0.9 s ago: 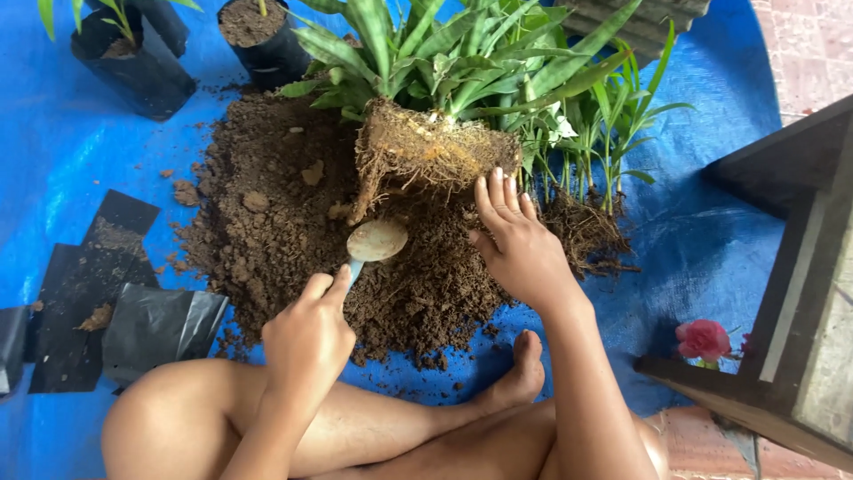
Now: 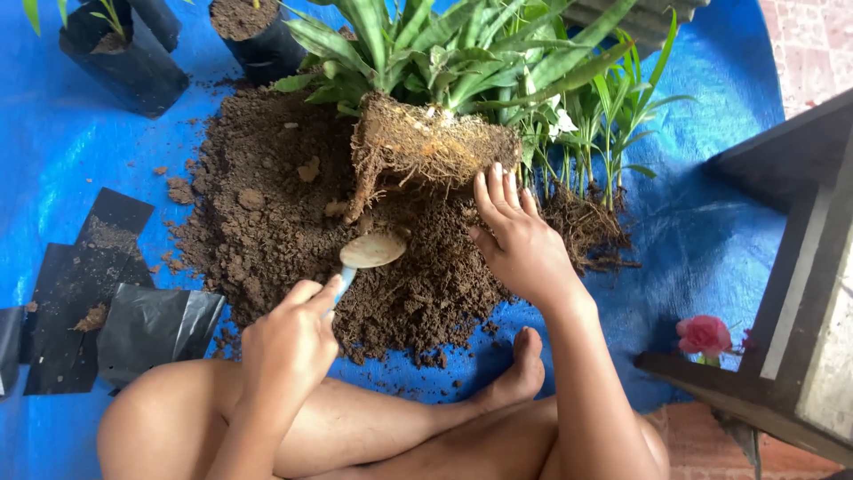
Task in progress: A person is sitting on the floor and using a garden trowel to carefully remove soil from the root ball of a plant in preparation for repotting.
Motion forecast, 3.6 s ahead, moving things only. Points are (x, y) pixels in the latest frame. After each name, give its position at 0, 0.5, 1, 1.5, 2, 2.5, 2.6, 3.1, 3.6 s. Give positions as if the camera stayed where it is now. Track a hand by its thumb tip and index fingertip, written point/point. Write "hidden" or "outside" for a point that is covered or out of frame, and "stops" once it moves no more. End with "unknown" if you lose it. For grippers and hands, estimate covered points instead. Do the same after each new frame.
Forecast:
garden trowel with blue handle: (360, 260) (399, 241) (407, 235) (410, 240) (396, 239) (415, 237) (411, 233) (400, 234) (399, 234)
left hand: (314, 315)/(330, 282) (371, 300)/(372, 264) (399, 288)/(397, 261) (402, 289)/(398, 259) (404, 291)/(393, 265) (429, 283)/(419, 261) (421, 280)/(412, 256) (412, 286)/(399, 259) (406, 284)/(394, 257)

